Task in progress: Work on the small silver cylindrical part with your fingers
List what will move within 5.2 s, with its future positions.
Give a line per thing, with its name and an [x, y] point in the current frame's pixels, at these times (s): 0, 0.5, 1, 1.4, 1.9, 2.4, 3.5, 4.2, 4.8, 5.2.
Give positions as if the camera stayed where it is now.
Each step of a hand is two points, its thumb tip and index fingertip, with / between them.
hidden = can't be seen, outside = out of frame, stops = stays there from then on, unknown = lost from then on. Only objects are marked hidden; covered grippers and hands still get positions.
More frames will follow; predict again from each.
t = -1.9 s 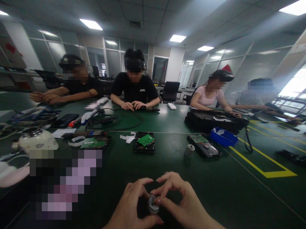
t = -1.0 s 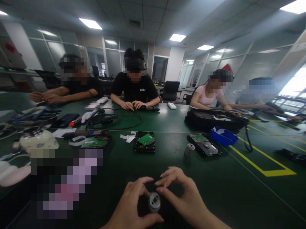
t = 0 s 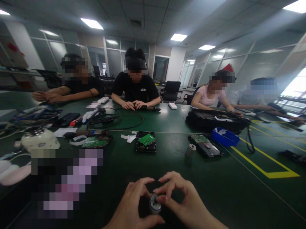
tiny dark screw: [157, 198] [167, 185] [158, 198] [168, 168] [156, 200] hidden [168, 167] hidden hidden [163, 178]
right hand: [159, 196]/[167, 201] [164, 188]/[167, 187] [160, 192]/[164, 195] [168, 171]/[170, 171] [158, 200]/[163, 200] [157, 202]/[160, 201] [169, 172]/[170, 169] [156, 204]/[159, 207] [160, 202]/[164, 198] [164, 178]/[173, 184]

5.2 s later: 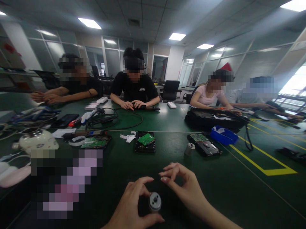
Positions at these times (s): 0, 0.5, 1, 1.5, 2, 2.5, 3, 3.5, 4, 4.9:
tiny dark screw: [162, 177] [166, 166] [166, 166] [166, 166] [166, 166] [167, 167] [167, 166] [167, 166] [168, 166] hidden
left hand: [160, 218]/[152, 180] [160, 218]/[153, 181] [162, 218]/[157, 198] [160, 219]/[158, 196] [163, 222]/[159, 195] [163, 222]/[159, 195] [162, 219]/[158, 201] [161, 219]/[159, 196] [162, 222]/[159, 196] [162, 219]/[158, 199]
right hand: [163, 177]/[172, 183] [168, 168]/[169, 165] [155, 202]/[155, 196] [159, 201]/[158, 190] [167, 168]/[170, 166] [167, 169]/[169, 169] [154, 201]/[158, 204] [159, 202]/[157, 192] [169, 167]/[172, 167] [156, 202]/[160, 202]

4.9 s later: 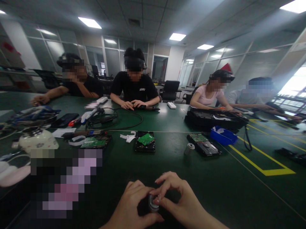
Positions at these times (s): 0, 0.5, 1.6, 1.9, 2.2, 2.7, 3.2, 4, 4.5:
tiny dark screw: hidden hidden [164, 168] [159, 184] hidden hidden hidden [170, 167] [167, 171]
right hand: [155, 201]/[159, 201] [162, 188]/[164, 180] [167, 171]/[166, 171] [165, 184]/[165, 189] [160, 196]/[160, 204] [160, 195]/[163, 204] [158, 200]/[164, 203] [172, 168]/[175, 169] [169, 173]/[172, 175]

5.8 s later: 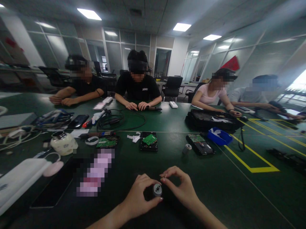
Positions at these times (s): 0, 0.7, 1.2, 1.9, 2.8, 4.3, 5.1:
tiny dark screw: [161, 177] [165, 174] [165, 169] [166, 163] hidden hidden [166, 164]
right hand: [163, 177]/[166, 177] [168, 174]/[170, 178] [160, 188]/[162, 192] [169, 166]/[172, 167] [160, 188]/[161, 188] [157, 187]/[158, 187] [167, 166]/[168, 166]

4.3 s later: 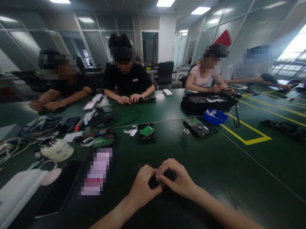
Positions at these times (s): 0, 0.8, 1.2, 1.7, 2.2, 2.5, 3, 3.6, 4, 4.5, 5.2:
tiny dark screw: hidden [166, 151] [165, 153] [164, 156] [163, 158] [167, 154] hidden hidden hidden [169, 150] hidden
right hand: [159, 175]/[160, 175] [168, 153]/[169, 154] [160, 175]/[162, 176] [163, 168]/[166, 165] [165, 160]/[168, 159] [168, 155]/[169, 155] [161, 178]/[163, 177] [162, 180]/[159, 173] [159, 178]/[160, 178] [170, 152]/[170, 153] [160, 178]/[160, 177]

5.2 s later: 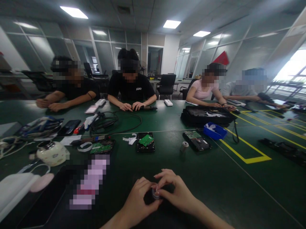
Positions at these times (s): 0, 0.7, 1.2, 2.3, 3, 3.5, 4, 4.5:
tiny dark screw: hidden hidden [167, 163] hidden hidden [160, 176] [166, 163] hidden
right hand: [156, 193]/[157, 193] [157, 194]/[156, 191] [168, 164]/[170, 162] [157, 191]/[157, 194] [159, 194]/[155, 190] [161, 177]/[164, 180] [168, 166]/[167, 166] [158, 193]/[158, 193]

